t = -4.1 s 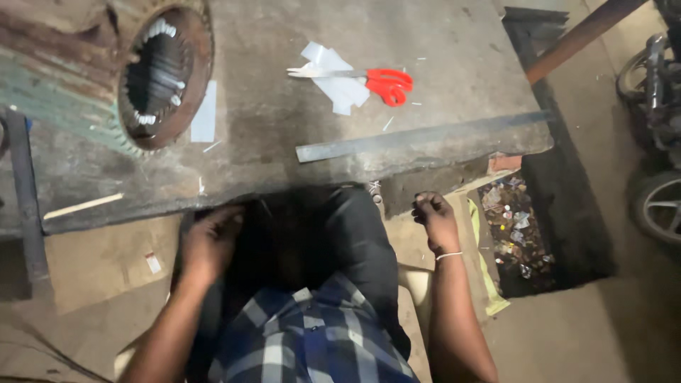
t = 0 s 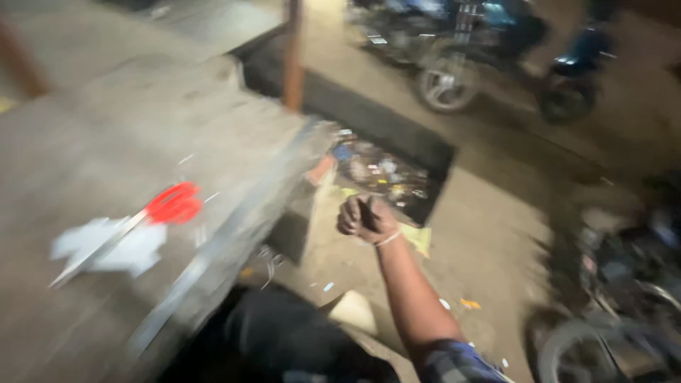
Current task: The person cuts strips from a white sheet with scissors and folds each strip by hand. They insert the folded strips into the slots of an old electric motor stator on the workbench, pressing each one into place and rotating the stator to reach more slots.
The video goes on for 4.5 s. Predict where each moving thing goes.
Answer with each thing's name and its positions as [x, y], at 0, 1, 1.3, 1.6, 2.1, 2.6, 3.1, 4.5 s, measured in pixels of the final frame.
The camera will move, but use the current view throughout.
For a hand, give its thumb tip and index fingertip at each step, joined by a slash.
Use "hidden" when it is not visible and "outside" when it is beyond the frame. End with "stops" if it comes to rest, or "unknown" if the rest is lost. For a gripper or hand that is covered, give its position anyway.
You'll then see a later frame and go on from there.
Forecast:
red-handled scissors: [140, 218] [140, 218] [140, 218] [140, 218] [140, 218] [157, 210] [257, 355] [267, 343]
white sheet strip: hidden [81, 232] [80, 225] [87, 197] outside outside outside [204, 368]
left hand: [238, 376]/[236, 371] outside outside outside [191, 352]/[179, 339] [165, 365]/[147, 349] [164, 360]/[144, 345] [225, 353]/[215, 338]
right hand: [377, 200]/[358, 218] [83, 232]/[79, 214] [68, 215]/[77, 203] [105, 217]/[115, 202] [198, 245]/[194, 237] [186, 198]/[185, 191] outside/[274, 378] [280, 379]/[284, 377]

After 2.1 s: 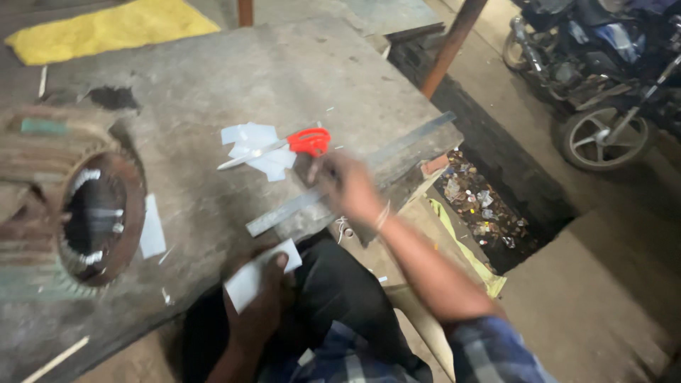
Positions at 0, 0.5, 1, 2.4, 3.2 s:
red-handled scissors: [283, 145] [291, 142] [318, 294] [328, 290] [265, 154]
white sheet strip: [262, 274] [239, 266] [241, 261] [284, 276] [266, 286]
left hand: [282, 258]/[277, 244] [264, 256]/[256, 238] [264, 252]/[254, 235] [304, 274]/[300, 259] [299, 280]/[275, 264]
right hand: [316, 180]/[316, 173] [318, 142]/[319, 135] [331, 330]/[325, 319] [328, 323]/[331, 324] [265, 167]/[275, 156]

